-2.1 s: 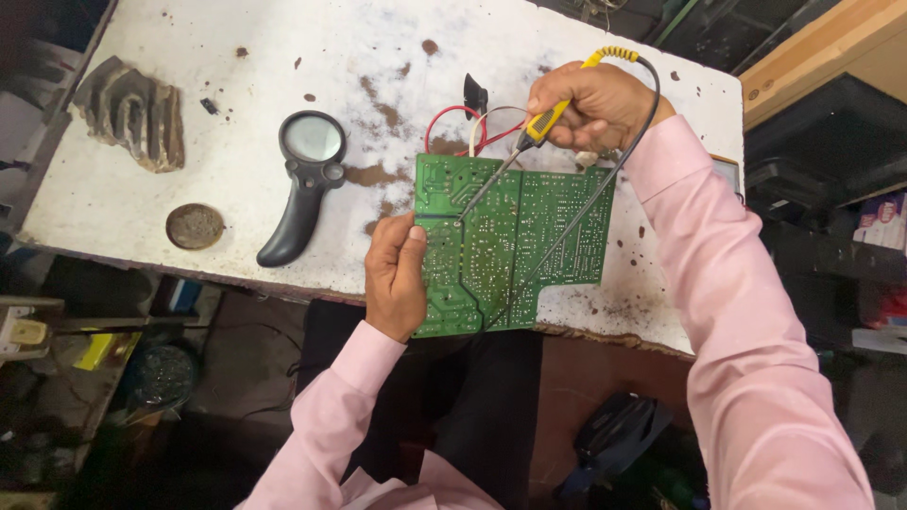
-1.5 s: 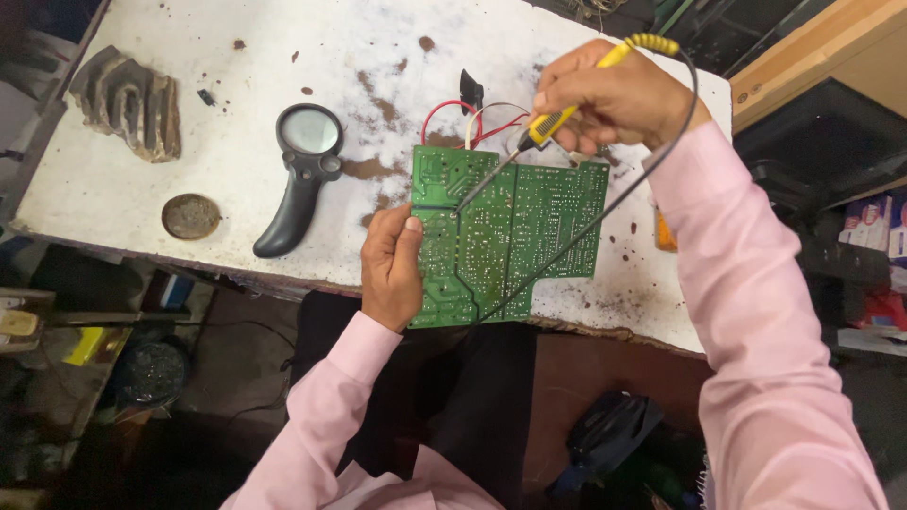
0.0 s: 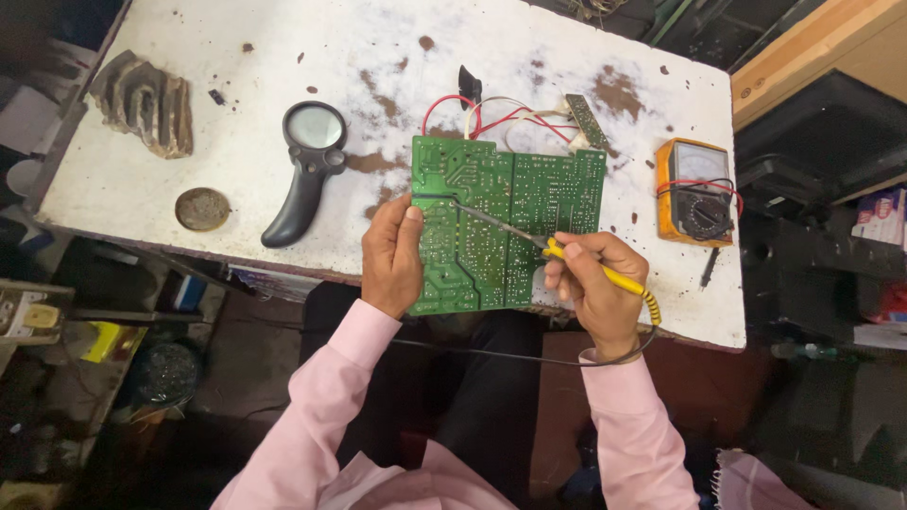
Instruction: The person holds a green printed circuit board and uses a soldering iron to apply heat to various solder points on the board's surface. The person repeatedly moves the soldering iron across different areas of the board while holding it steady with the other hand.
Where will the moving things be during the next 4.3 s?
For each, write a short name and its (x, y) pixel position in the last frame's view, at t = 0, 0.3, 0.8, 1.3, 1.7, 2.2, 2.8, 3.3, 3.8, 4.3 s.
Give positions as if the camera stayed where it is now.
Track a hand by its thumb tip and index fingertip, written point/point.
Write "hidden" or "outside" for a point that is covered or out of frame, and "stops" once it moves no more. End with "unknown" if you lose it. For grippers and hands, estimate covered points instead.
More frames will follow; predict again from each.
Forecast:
yellow-handled soldering iron: (556, 249) (559, 249) (547, 265) (652, 372) (578, 341) (502, 344) (491, 349) (505, 363) (504, 357) (505, 355)
left hand: (414, 212)/(423, 192) (414, 211)/(423, 191) (415, 213)/(421, 192) (396, 214)/(419, 195) (395, 257)/(392, 221) (407, 293)/(414, 272) (410, 290)/(415, 278) (415, 305)/(421, 294) (410, 303)/(417, 277) (405, 288)/(422, 274)
right hand: (575, 248)/(562, 240) (579, 246)/(566, 238) (564, 266)/(554, 256) (675, 372)/(654, 376) (598, 346)/(590, 331) (514, 356)/(513, 335) (504, 362)/(499, 343) (520, 370)/(513, 356) (521, 366)/(514, 350) (524, 363)/(515, 351)

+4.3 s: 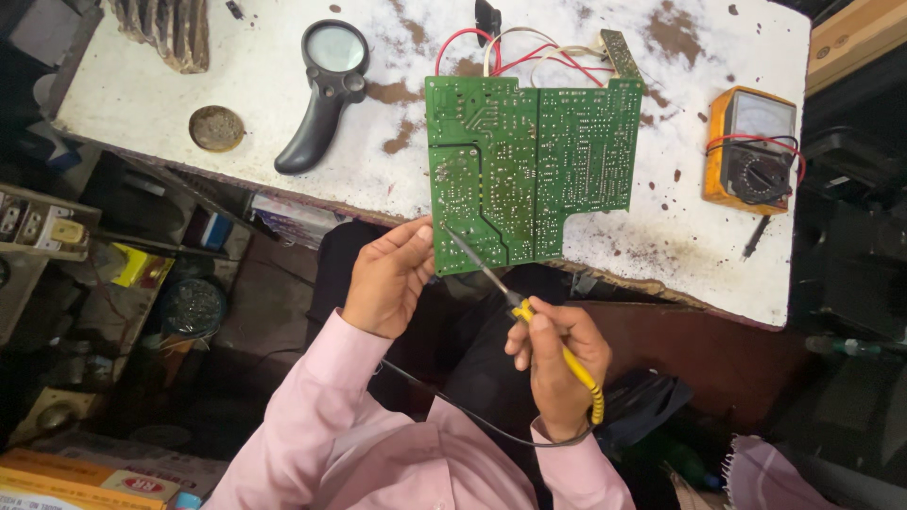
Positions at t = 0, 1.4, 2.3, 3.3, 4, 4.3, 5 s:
green printed circuit board: (530, 171) (543, 152) (553, 157) (532, 171) stops
yellow-handled soldering iron: (523, 309) (434, 220) (394, 164) (534, 305) (535, 304) (529, 309) (604, 326)
left hand: (424, 231)/(443, 219) (443, 217)/(462, 214) (448, 218)/(472, 217) (425, 227)/(451, 217) (428, 232)/(453, 225) stops
right hand: (542, 318)/(534, 305) (458, 227)/(451, 207) (420, 176)/(416, 159) (552, 317)/(547, 297) (559, 311)/(544, 299) (548, 318)/(539, 304) (625, 332)/(615, 320)

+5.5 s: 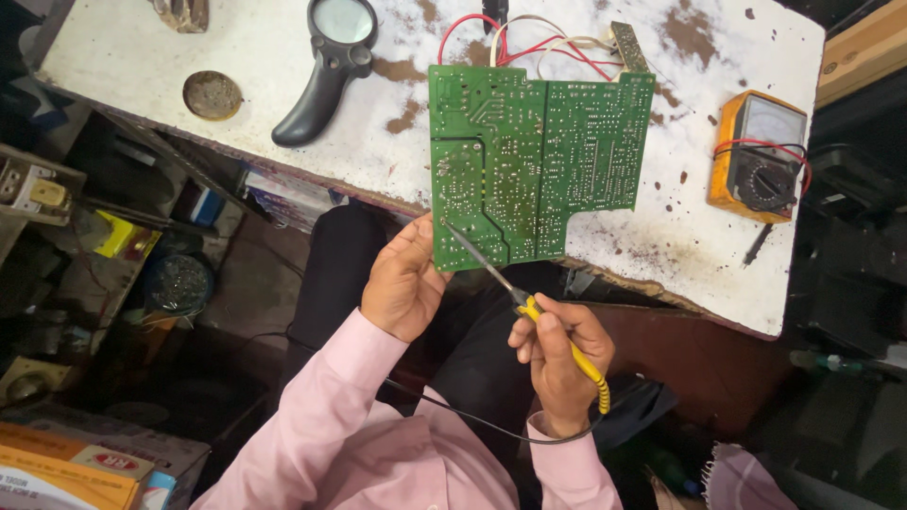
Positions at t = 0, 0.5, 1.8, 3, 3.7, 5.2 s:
yellow-handled soldering iron: (529, 307) (521, 312) (652, 339) (520, 309) (523, 315) (502, 326)
right hand: (548, 317)/(540, 300) (539, 322)/(530, 306) (678, 344)/(664, 339) (532, 325)/(534, 306) (540, 328)/(539, 312) (509, 341)/(513, 319)

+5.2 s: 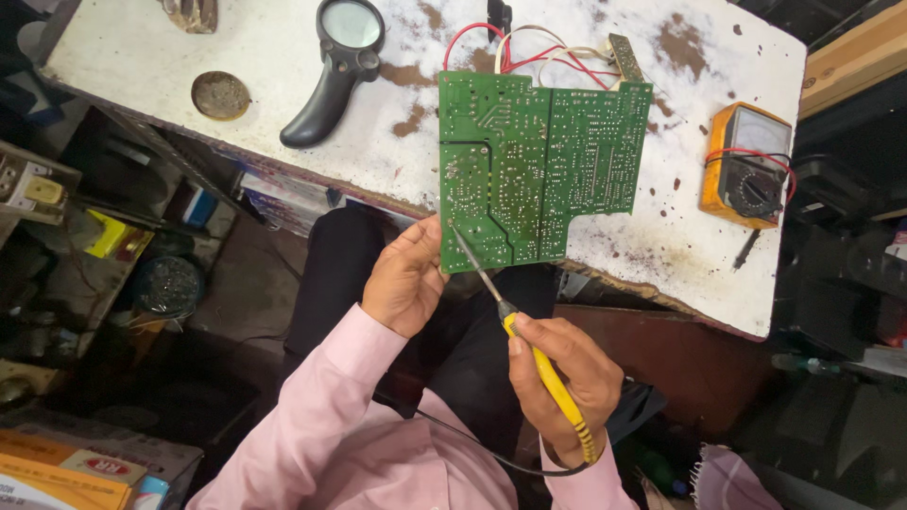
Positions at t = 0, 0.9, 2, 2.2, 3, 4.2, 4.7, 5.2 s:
yellow-handled soldering iron: (512, 323) (484, 334) (421, 313) (428, 315) (489, 339) (483, 342) (496, 340) (660, 357)
right hand: (518, 338)/(523, 317) (483, 346)/(488, 326) (396, 382)/(399, 355) (400, 369)/(414, 346) (495, 354)/(504, 337) (489, 356)/(498, 336) (505, 352)/(509, 337) (681, 357)/(660, 358)

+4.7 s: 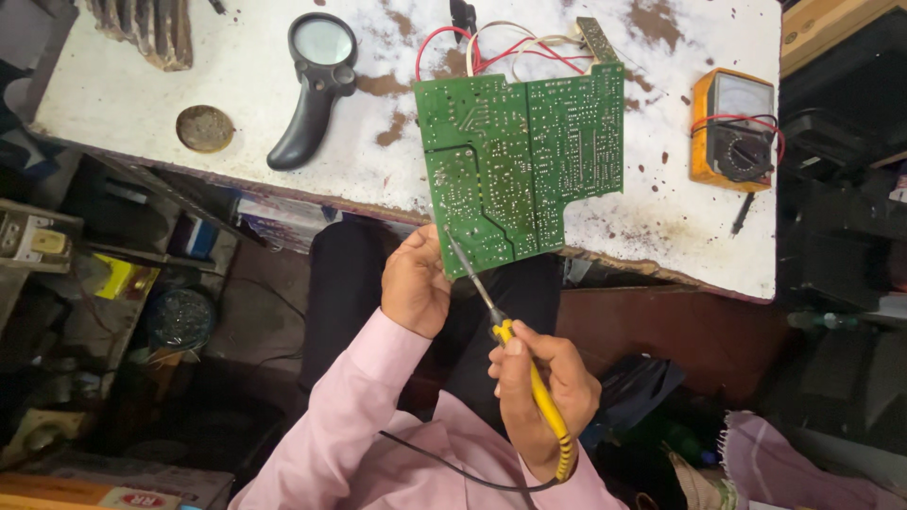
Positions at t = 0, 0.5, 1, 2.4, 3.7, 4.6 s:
yellow-handled soldering iron: (505, 331) (669, 329) (595, 275) (555, 239) (549, 241) (547, 241)
left hand: (446, 232)/(449, 225) (440, 229)/(446, 226) (414, 221)/(417, 209) (426, 173)/(436, 155) stops
right hand: (515, 342)/(517, 327) (689, 326)/(669, 330) (622, 281)/(610, 263) (578, 243)/(567, 230) (572, 248)/(561, 233) (574, 236)/(552, 231)

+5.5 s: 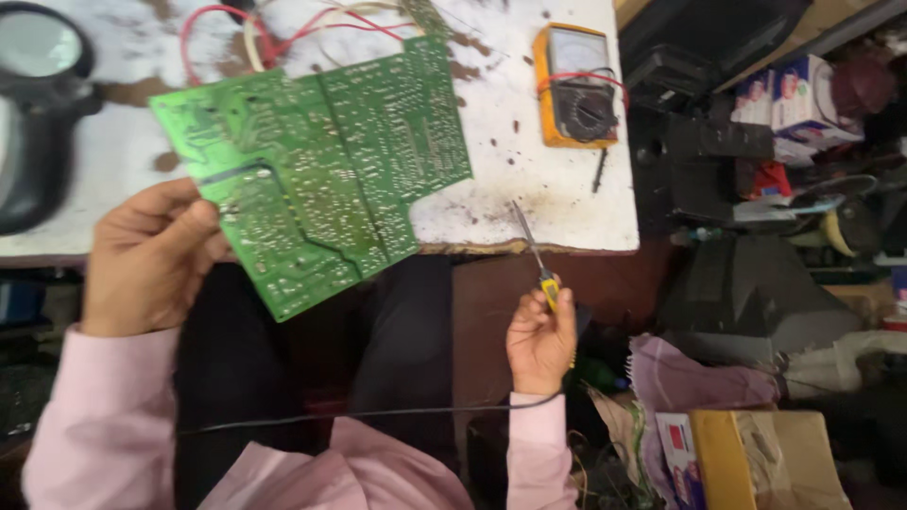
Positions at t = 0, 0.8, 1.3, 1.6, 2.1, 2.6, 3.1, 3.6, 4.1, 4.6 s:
green printed circuit board: (329, 181) (355, 167) (356, 168) (354, 168) (354, 168) (332, 175) (342, 166) (254, 157) (322, 147) (344, 167)
yellow-handled soldering iron: (550, 286) (378, 263) (390, 255) (399, 249) (392, 253) (531, 281) (409, 260) outside (61, 203) (384, 257)
left hand: (206, 205)/(219, 182) (232, 195)/(240, 166) (232, 195)/(239, 164) (232, 195)/(239, 164) (229, 196)/(239, 165) (215, 201)/(222, 172) (234, 186)/(241, 161) outside (213, 181)/(209, 138) (226, 185)/(235, 153)
right hand: (572, 291)/(558, 277) (388, 281)/(387, 252) (409, 267)/(403, 241) (422, 257)/(409, 237) (414, 262)/(404, 242) (555, 271)/(536, 262) (435, 255)/(419, 240) outside (98, 214)/(91, 190) (402, 267)/(398, 247)

